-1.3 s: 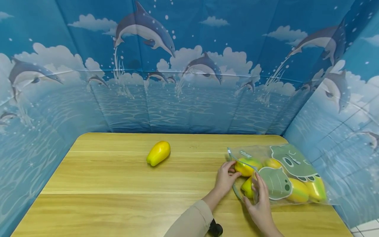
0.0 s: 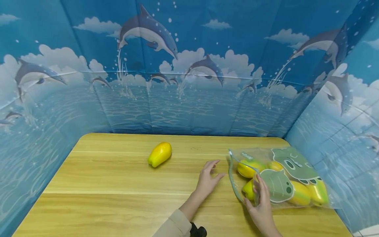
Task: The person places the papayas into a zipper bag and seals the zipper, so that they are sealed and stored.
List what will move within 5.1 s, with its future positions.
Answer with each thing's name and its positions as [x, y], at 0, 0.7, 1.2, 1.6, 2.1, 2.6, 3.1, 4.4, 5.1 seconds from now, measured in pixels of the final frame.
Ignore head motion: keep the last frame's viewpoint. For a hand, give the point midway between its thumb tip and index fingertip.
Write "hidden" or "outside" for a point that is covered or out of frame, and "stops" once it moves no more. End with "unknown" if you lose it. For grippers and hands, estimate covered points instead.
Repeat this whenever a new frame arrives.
yellow papaya: [160, 155] [160, 155] [160, 154] [160, 154] [160, 154] [163, 154] [187, 156] [228, 173] [236, 175]
left hand: [228, 167] [186, 157] [163, 156] [161, 158] [161, 158] [164, 156] [188, 158] [230, 174] [238, 175]

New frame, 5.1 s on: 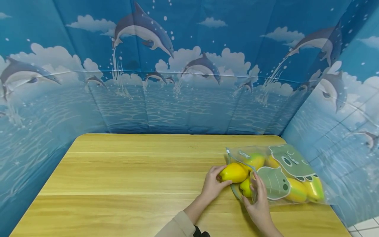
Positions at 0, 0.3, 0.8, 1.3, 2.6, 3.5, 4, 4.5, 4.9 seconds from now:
yellow papaya: [234, 173] [236, 172] [238, 170] [239, 170] [240, 167] [244, 168] [245, 167] stops
left hand: [236, 173] [238, 172] [239, 169] [238, 169] [238, 169] [244, 171] stops

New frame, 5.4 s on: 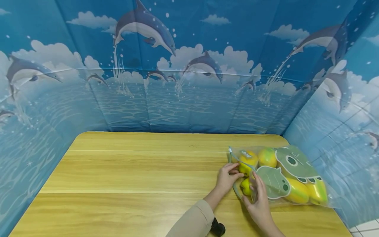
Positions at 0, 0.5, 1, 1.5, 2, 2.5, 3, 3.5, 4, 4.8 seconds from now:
left hand: [247, 169] [249, 167] [247, 166] [235, 153] [239, 152] [240, 153] [236, 153] stops
right hand: [254, 184] [254, 184] [254, 184] [254, 184] [253, 185] [252, 185] [260, 158] [246, 139] [239, 143] [238, 148]

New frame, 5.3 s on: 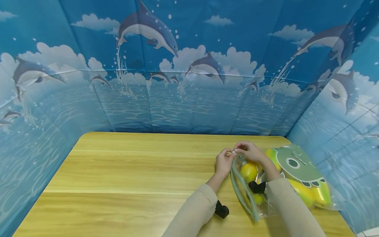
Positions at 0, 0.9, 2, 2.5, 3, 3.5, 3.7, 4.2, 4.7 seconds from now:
left hand: [241, 152] [241, 160] [246, 176] [249, 184] [253, 198] [254, 209] [255, 216] [253, 215] [251, 177]
right hand: [241, 150] [242, 148] [243, 147] [244, 146] [246, 144] [247, 143] [247, 142] [246, 143] [245, 143]

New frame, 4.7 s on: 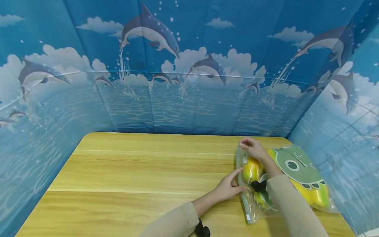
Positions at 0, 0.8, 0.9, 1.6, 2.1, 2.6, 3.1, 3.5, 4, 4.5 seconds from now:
yellow papaya: [252, 170] [252, 170] [252, 170] [252, 170] [252, 170] [250, 170] [232, 167] [211, 166] [190, 166] [173, 166]
yellow-green papaya: [272, 157] [272, 157] [272, 157] [272, 157] [272, 157] [269, 161] [251, 160] [229, 160] [208, 161] [192, 161]
clear zipper bag with green dinosaur print: [283, 181] [282, 181] [282, 181] [282, 181] [282, 181] [279, 181] [260, 179] [237, 179] [212, 179] [195, 180]
left hand: [251, 177] [255, 178] [255, 178] [254, 179] [254, 179] [251, 178] [231, 174] [209, 173] [186, 174] [170, 174]
right hand: [246, 144] [262, 143] [273, 144] [317, 164] [316, 168] [311, 168] [293, 168] [273, 173] [250, 175] [232, 177]

